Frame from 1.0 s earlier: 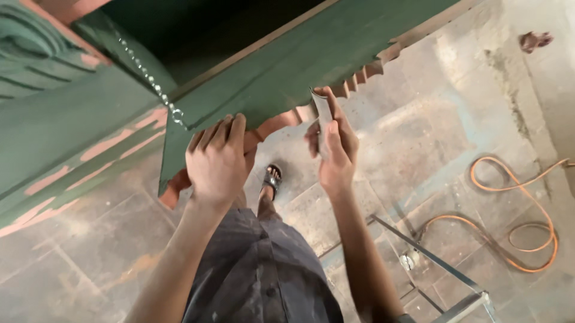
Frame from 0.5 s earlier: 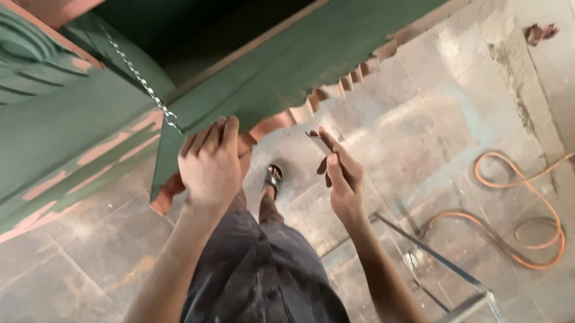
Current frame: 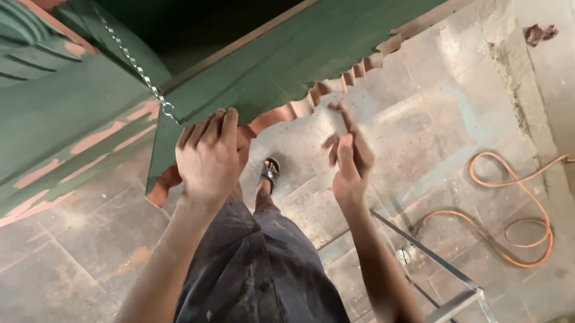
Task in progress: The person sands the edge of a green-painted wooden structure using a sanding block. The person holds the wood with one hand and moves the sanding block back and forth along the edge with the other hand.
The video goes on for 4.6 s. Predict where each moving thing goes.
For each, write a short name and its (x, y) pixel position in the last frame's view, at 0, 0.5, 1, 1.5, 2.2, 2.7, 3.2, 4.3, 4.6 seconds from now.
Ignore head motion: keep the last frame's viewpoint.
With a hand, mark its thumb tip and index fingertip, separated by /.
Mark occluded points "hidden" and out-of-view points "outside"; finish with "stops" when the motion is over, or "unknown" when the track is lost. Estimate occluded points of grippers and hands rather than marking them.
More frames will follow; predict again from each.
small gray sanding block: (340, 123) (329, 122) (340, 100) (314, 104) (297, 135) (280, 108) (274, 121) (273, 96) (279, 105)
right hand: (346, 135)/(339, 107) (328, 137)/(334, 109) (341, 121)/(340, 92) (306, 122)/(313, 95) (296, 146)/(303, 122) (288, 136)/(279, 101) (287, 146)/(266, 108) (289, 139)/(270, 95) (291, 142)/(270, 101)

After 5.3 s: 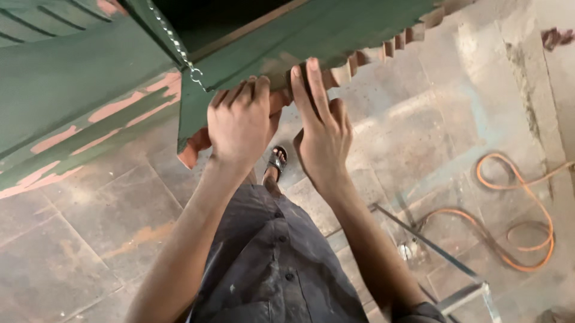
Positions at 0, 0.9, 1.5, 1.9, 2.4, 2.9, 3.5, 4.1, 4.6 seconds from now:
small gray sanding block: (305, 81) (299, 69) (310, 88) (328, 140) (298, 110) (298, 79) (302, 126) (300, 92) (297, 72)
left hand: (261, 97)/(262, 81) (264, 99)/(261, 77) (267, 99)/(261, 86) (267, 98)/(261, 89) (262, 104)/(258, 85) (268, 108)/(259, 92) (264, 96)/(258, 83) (262, 101)/(260, 83) (268, 104)/(260, 86)
right hand: (324, 112)/(301, 71) (311, 108)/(295, 63) (321, 123)/(307, 72) (331, 160)/(322, 127) (310, 136)/(290, 93) (303, 119)/(296, 75) (311, 151)/(300, 111) (312, 120)/(298, 79) (311, 118)/(295, 75)

